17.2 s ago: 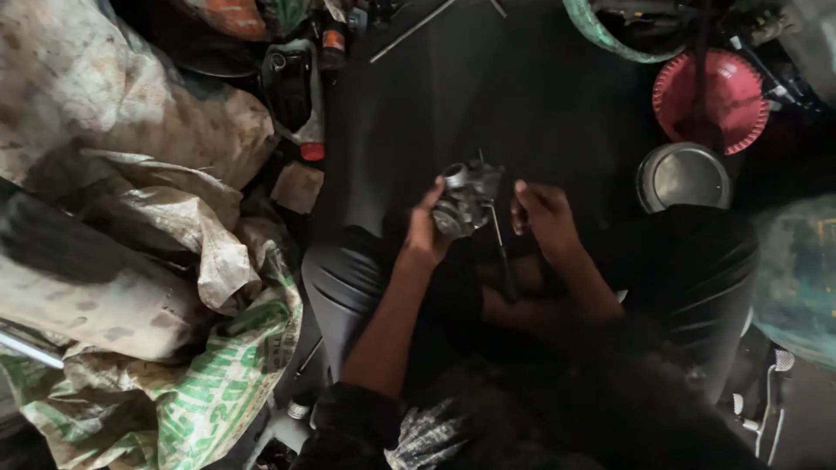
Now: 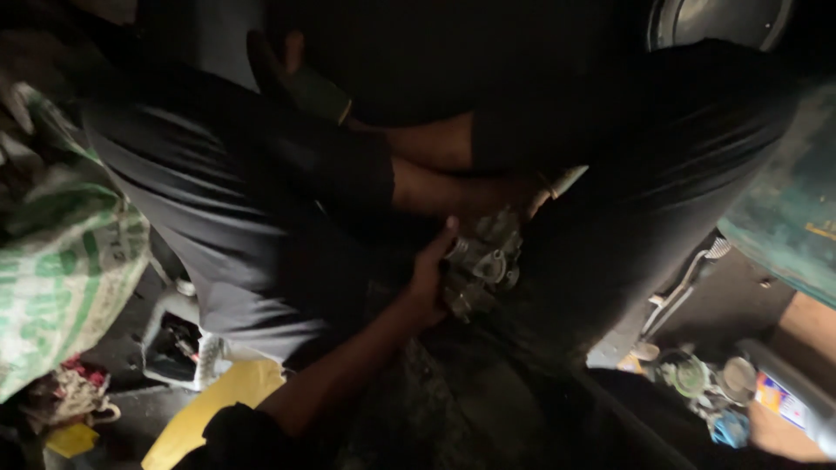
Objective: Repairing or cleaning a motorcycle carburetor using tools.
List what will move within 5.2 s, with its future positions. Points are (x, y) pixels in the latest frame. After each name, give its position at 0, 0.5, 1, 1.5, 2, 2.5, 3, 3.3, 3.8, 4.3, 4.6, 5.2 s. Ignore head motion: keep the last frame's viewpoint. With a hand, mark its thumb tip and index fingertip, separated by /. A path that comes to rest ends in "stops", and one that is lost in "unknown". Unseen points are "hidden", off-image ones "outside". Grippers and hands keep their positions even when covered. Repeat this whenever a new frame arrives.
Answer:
grey metal carburetor: (481, 261) (466, 198) (371, 13) outside outside outside outside outside outside outside outside outside
left hand: (449, 221)/(480, 232) (411, 159)/(469, 155) outside outside outside outside outside outside outside outside outside outside

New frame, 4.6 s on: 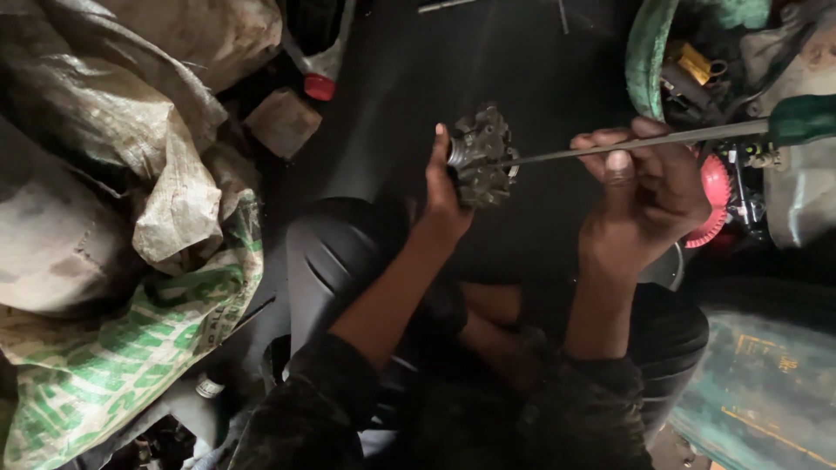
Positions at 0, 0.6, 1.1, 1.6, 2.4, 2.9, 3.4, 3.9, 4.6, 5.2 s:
long green-handled screwdriver: (712, 133) (705, 128) (707, 122) (700, 122) (678, 120) (687, 114) (693, 117) (693, 120) (691, 107) (690, 101)
right hand: (617, 146)/(637, 126) (608, 145)/(632, 120) (617, 138)/(639, 119) (615, 134)/(638, 119) (594, 137)/(607, 123) (612, 136)/(625, 114) (599, 136)/(614, 120) (584, 141)/(608, 123) (597, 136)/(621, 103) (573, 145)/(598, 118)

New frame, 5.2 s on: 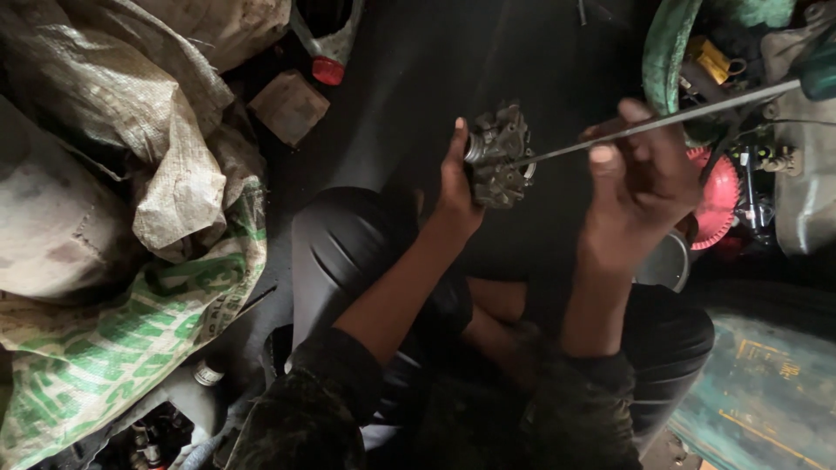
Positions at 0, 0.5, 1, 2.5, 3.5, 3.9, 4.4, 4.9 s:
long green-handled screwdriver: (731, 103) (731, 129) (733, 129) (587, 131) (587, 143) (587, 136) (577, 120) (556, 122)
right hand: (600, 142)/(629, 115) (606, 145)/(631, 126) (590, 149)/(621, 137) (523, 183)/(546, 181) (522, 178)/(546, 178) (525, 181)/(546, 179) (520, 176)/(544, 175) (513, 175)/(533, 173)

